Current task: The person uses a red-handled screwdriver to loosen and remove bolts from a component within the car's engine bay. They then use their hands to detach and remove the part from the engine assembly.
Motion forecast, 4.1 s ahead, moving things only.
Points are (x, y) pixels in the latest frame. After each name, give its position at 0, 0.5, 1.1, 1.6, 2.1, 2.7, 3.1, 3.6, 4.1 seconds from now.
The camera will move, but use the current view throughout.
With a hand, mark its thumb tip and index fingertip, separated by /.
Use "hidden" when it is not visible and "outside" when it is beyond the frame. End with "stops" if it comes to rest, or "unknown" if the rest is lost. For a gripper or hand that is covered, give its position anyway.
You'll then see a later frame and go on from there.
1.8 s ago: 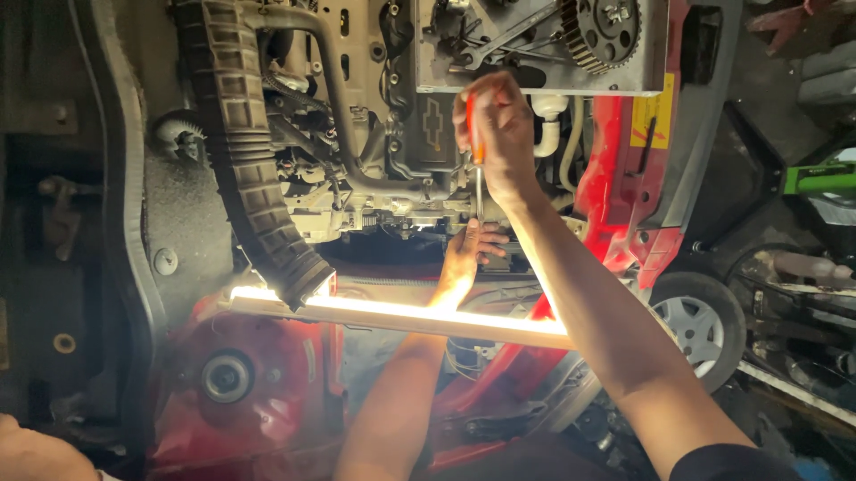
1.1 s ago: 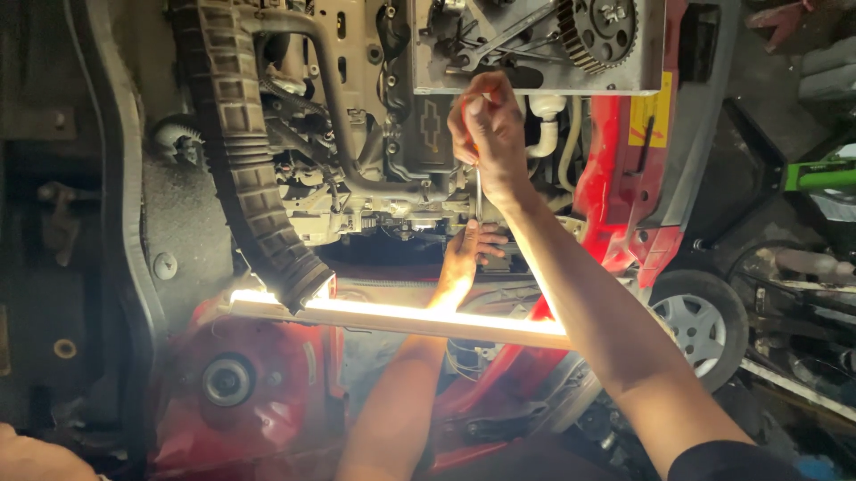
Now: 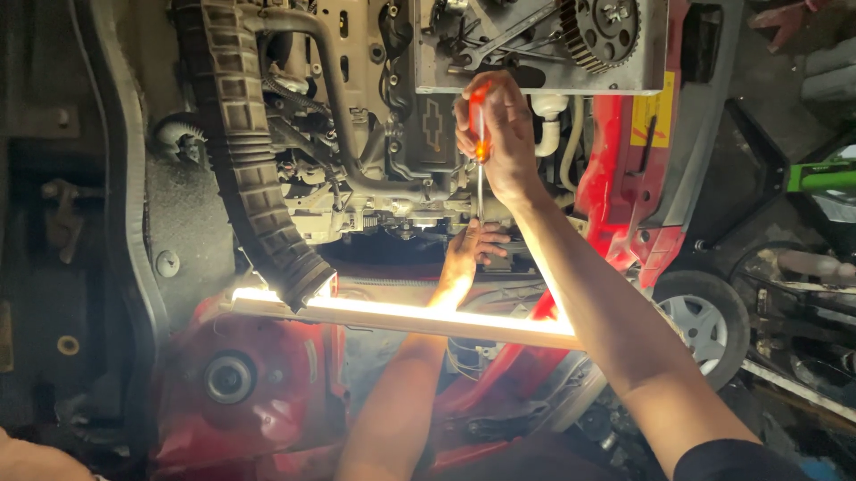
right hand: (492, 101)/(469, 97) (502, 89)/(465, 117) (484, 89)/(452, 117) (498, 98)/(460, 113) (514, 104)/(479, 122) (518, 95)/(478, 134) (497, 118)/(467, 121) (494, 109)/(469, 146) (499, 104)/(470, 111)

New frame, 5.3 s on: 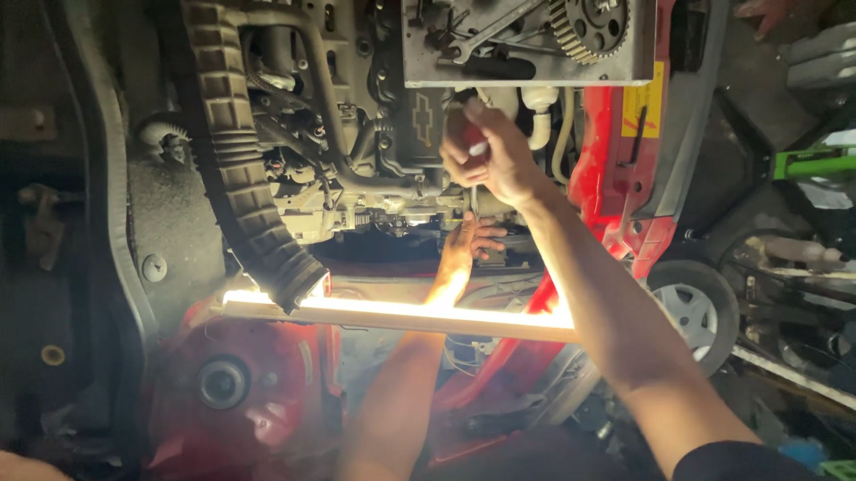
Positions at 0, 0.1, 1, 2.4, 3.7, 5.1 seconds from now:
red-handled screwdriver: (475, 160) (465, 155) (472, 150) (472, 148) (448, 128) (448, 134)
left hand: (466, 210)/(495, 220) (467, 211)/(495, 220) (469, 213)/(497, 223) (469, 216)/(499, 225) (452, 225)/(462, 226) (452, 223)/(463, 231)
right hand: (479, 100)/(467, 160) (465, 105)/(442, 144) (481, 95)/(457, 102) (472, 82)/(448, 119) (437, 89)/(431, 125) (435, 124)/(433, 107)

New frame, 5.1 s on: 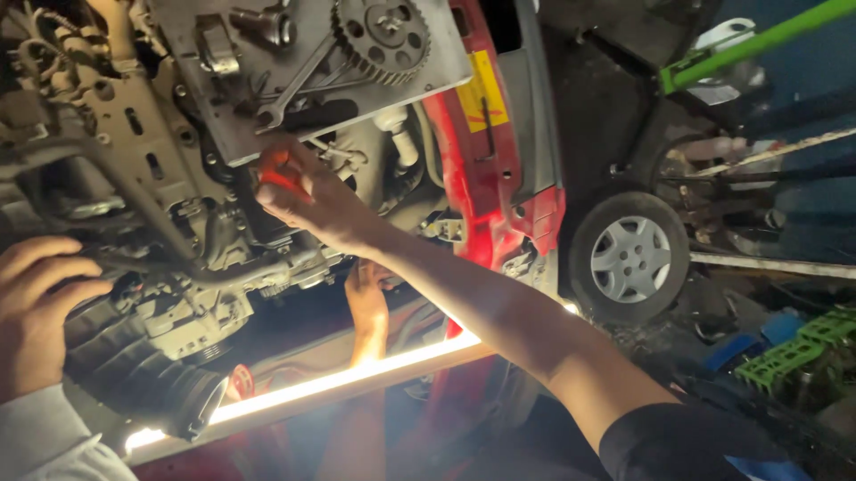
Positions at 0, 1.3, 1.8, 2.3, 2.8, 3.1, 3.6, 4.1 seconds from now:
red-handled screwdriver: (289, 188) (301, 177) (301, 193) (369, 29) (361, 58) (358, 67) (355, 77) (355, 77)
left hand: (364, 254)/(380, 256) (388, 263)/(390, 269) (128, 328)/(101, 273) (117, 351)/(119, 310) (383, 243)/(368, 243) (404, 235)/(387, 231) (385, 250)/(373, 242) (381, 250)/(369, 249)
right hand: (257, 190)/(254, 171) (277, 165)/(274, 193) (272, 174)/(278, 192) (324, 52)/(336, 11) (324, 93)/(284, 98) (336, 120)/(333, 128) (367, 226)/(377, 214) (400, 254)/(400, 232)

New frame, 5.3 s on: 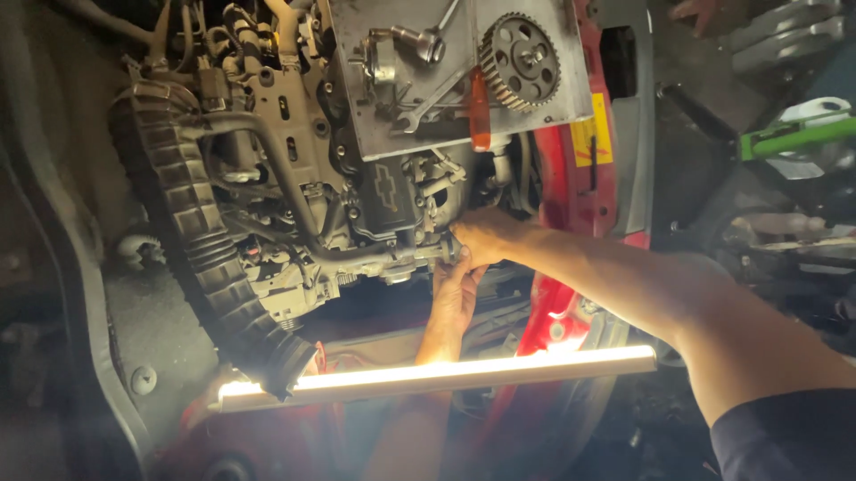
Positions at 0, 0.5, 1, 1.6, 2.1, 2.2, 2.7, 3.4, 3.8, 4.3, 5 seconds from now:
left hand: (472, 242)/(456, 236) (470, 237)/(450, 236) (472, 247)/(455, 239) (468, 260)/(455, 258) (393, 293)/(384, 288) (390, 287)/(379, 290) (364, 262)/(341, 270) (367, 264)/(346, 275) (368, 270)/(342, 270) stops
right hand: (463, 263)/(471, 244) (473, 262)/(476, 246) (464, 257)/(466, 242) (477, 266)/(459, 231) (498, 256)/(483, 230) (514, 248)/(503, 230) (514, 240)/(519, 236) (519, 237)/(517, 237) (516, 239)/(521, 236) stops

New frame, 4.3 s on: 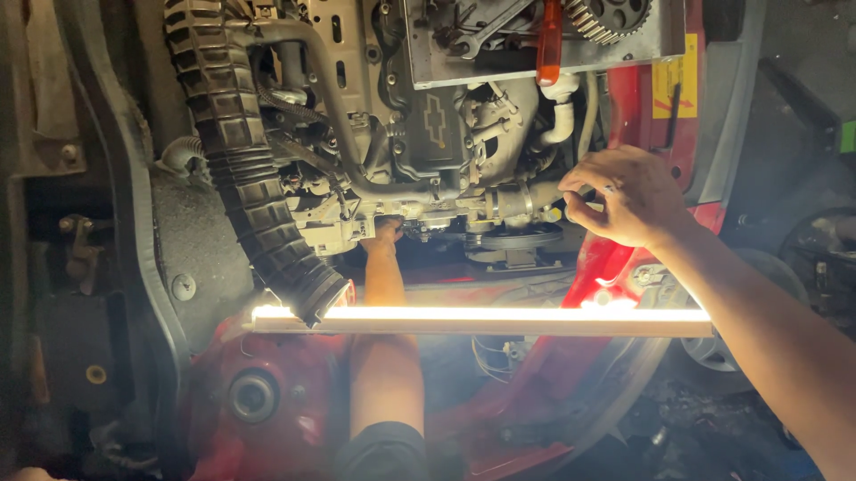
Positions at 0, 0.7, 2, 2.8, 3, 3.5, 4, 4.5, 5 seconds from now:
long LED tube work light: (480, 321) (480, 321) (466, 314) (459, 313) (463, 313) (462, 315) (466, 320) (471, 317) (476, 316)
left hand: (402, 224)/(375, 220) (402, 226)/(371, 223) (402, 219)/(376, 231) (398, 227)/(357, 247) (396, 223)/(379, 227) (395, 224)/(370, 240) (398, 223)/(389, 222) stops
right hand: (564, 193)/(573, 192) (564, 193)/(575, 193) (529, 320)/(504, 292) (502, 319)/(493, 294) (503, 320)/(497, 296) (502, 327)/(489, 287) (498, 328)/(493, 295) (494, 337)/(495, 301) (498, 338)/(496, 285)

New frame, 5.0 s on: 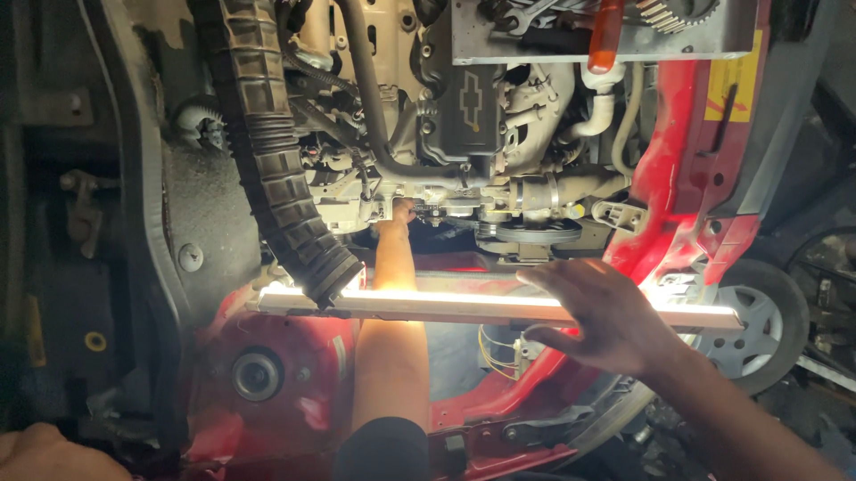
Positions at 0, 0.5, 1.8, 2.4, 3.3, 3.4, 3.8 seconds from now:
right hand: (526, 336)/(528, 281) (523, 231)/(522, 179) (531, 217)/(527, 198) (583, 194)/(573, 158) (592, 177)/(596, 166) stops

